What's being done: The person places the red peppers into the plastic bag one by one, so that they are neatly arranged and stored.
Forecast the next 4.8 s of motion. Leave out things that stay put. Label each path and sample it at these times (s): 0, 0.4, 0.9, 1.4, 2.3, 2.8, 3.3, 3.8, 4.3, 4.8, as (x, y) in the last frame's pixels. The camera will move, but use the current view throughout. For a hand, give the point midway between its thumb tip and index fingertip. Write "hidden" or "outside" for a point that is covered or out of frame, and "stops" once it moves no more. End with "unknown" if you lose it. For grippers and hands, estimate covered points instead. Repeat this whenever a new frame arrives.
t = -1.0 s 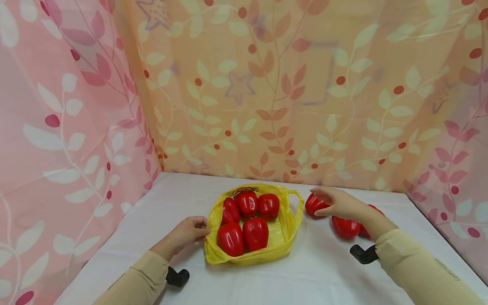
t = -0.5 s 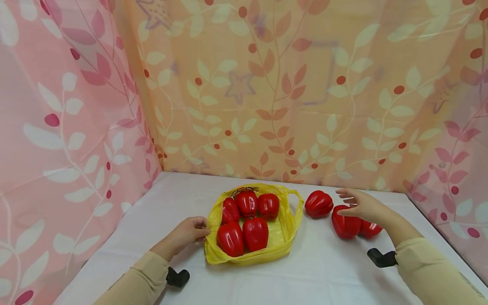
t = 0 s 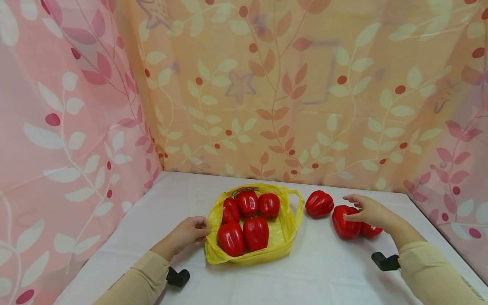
red bell pepper: (346, 223) (345, 223) (340, 226) (334, 225) (325, 225) (326, 225) (325, 225) (326, 218) (319, 210) (296, 212)
right hand: (344, 210) (345, 215) (343, 222) (338, 225) (325, 224) (328, 226) (328, 226) (329, 220) (322, 210) (299, 213)

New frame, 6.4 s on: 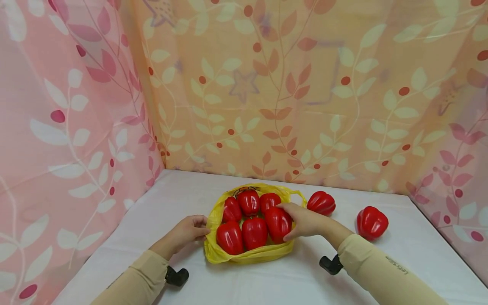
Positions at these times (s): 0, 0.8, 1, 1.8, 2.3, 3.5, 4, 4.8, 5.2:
right hand: (279, 223) (278, 230) (279, 229) (286, 221) (304, 210) (369, 212) (378, 218) (375, 222) (377, 224)

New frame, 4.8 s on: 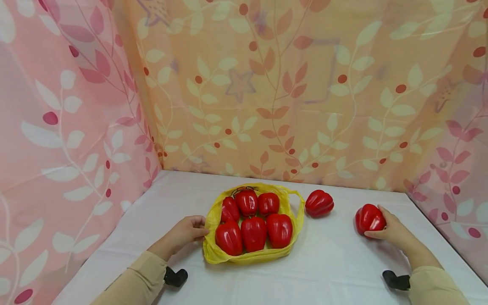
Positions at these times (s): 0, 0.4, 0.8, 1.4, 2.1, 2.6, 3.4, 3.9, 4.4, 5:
red bell pepper: (370, 220) (371, 220) (372, 220) (363, 206) (327, 188) (297, 185) (257, 194) (242, 201) (238, 206) (240, 208)
right hand: (374, 220) (375, 222) (377, 221) (366, 208) (330, 189) (300, 184) (254, 193) (241, 200) (237, 205) (238, 207)

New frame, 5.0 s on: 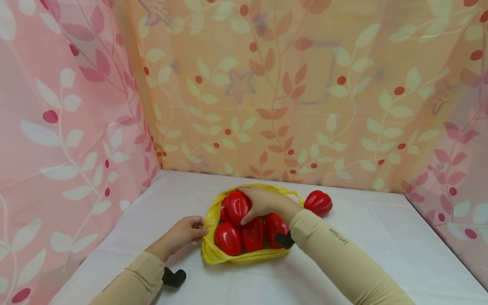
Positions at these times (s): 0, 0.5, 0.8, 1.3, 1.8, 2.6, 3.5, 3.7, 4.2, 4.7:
right hand: (238, 207) (241, 201) (247, 196) (270, 186) (298, 183) (320, 194) (318, 202) (318, 202) (318, 202) (322, 201)

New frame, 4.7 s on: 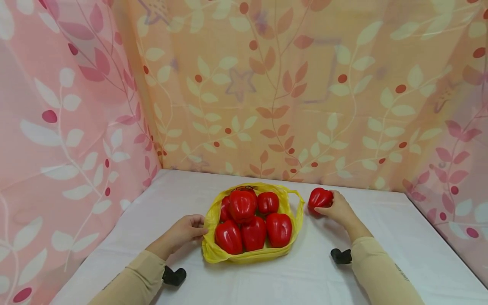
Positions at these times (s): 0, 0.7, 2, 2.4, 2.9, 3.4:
red bell pepper: (320, 201) (326, 189) (293, 190) (282, 193) (269, 200) (267, 203)
right hand: (323, 200) (328, 188) (293, 188) (283, 191) (270, 199) (267, 199)

